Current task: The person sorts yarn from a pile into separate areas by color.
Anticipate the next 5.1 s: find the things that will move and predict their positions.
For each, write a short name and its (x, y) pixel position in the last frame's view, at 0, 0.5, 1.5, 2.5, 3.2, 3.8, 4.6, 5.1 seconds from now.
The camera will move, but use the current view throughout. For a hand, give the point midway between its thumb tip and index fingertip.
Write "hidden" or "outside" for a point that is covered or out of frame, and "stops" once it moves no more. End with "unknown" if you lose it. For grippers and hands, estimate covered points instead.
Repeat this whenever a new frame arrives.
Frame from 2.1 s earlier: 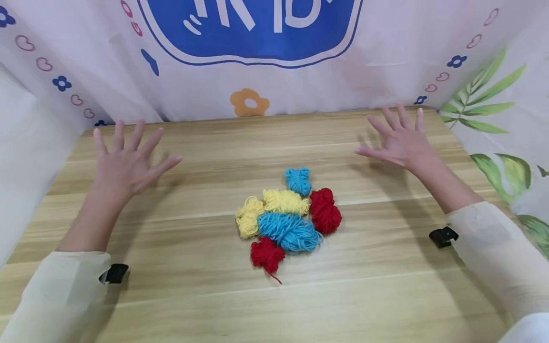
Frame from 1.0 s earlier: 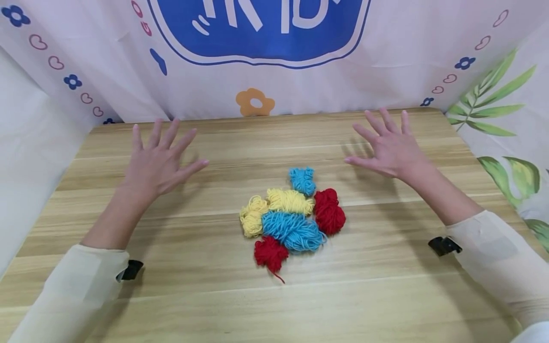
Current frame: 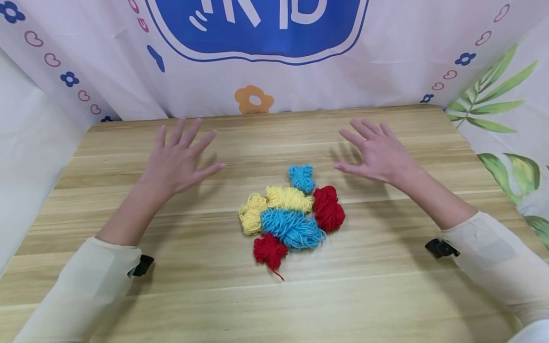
small yellow yarn bundle: (251, 214) (251, 214) (251, 214) (251, 214) (252, 218) (247, 212) (233, 193) (221, 182)
left hand: (211, 149) (221, 154) (242, 173) (251, 204) (250, 206) (240, 199) (224, 181) (210, 170)
right hand: (330, 148) (325, 153) (310, 159) (294, 169) (287, 177) (284, 179) (279, 186) (278, 199)

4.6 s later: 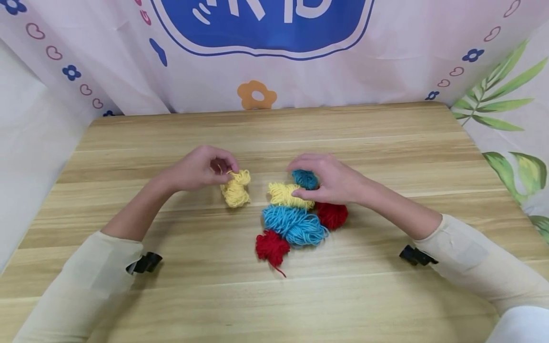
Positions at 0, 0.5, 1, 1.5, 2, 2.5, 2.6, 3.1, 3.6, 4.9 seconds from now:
small yellow yarn bundle: (236, 190) (223, 178) (212, 170) (204, 166) (194, 162) (180, 166) (177, 168) (170, 171) (166, 175) (166, 175)
large yellow yarn bundle: (290, 196) (290, 196) (288, 195) (289, 195) (288, 194) (285, 186) (284, 185) (280, 182) (277, 178) (258, 171)
left hand: (226, 177) (213, 166) (201, 158) (192, 154) (182, 151) (166, 155) (164, 156) (158, 158) (154, 162) (153, 161)
right hand: (282, 183) (281, 196) (284, 198) (285, 200) (287, 196) (284, 186) (283, 185) (277, 183) (274, 178) (255, 169)

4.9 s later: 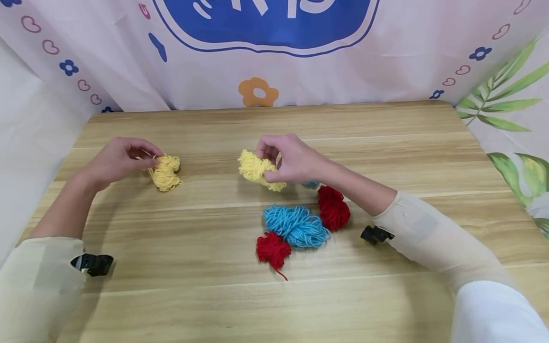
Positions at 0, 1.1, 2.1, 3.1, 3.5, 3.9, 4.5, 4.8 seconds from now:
large yellow yarn bundle: (260, 171) (245, 166) (231, 161) (222, 157) (216, 159) (209, 162) (200, 165) (197, 164)
right hand: (257, 169) (240, 164) (224, 158) (216, 154) (210, 156) (203, 159) (194, 159) (191, 159)

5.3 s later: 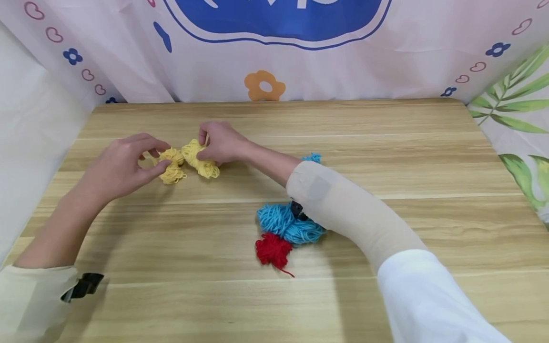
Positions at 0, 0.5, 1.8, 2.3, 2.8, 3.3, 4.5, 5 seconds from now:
left hand: (162, 158) (164, 160) (179, 161) (198, 160) (212, 160) (228, 157) (244, 158) (247, 160)
right hand: (194, 153) (191, 153) (215, 146) (227, 150) (240, 151) (256, 151) (291, 155) (295, 157)

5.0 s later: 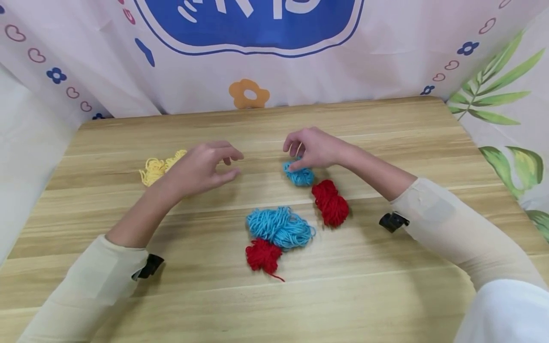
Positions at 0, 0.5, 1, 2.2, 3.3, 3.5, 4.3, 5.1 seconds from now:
small blue yarn bundle: (299, 173) (299, 173) (300, 173) (299, 169) (295, 152) (295, 151) (295, 144) (294, 140)
left hand: (233, 167) (239, 170) (244, 173) (249, 178) (262, 196) (264, 199) (269, 211) (268, 223)
right hand: (280, 162) (285, 164) (290, 165) (298, 159) (296, 143) (296, 141) (295, 133) (294, 130)

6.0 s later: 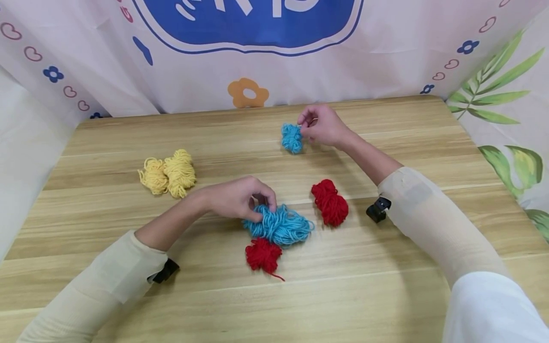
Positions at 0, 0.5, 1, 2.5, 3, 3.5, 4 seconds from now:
small blue yarn bundle: (292, 138) (286, 135) (278, 132) (274, 128) stops
large blue yarn bundle: (279, 225) (277, 222) (274, 215) (272, 207) (272, 205) (272, 198) (269, 193)
left hand: (262, 218) (259, 216) (256, 209) (252, 200) (251, 199) (249, 193) (249, 187)
right hand: (293, 128) (288, 126) (281, 124) (275, 118) stops

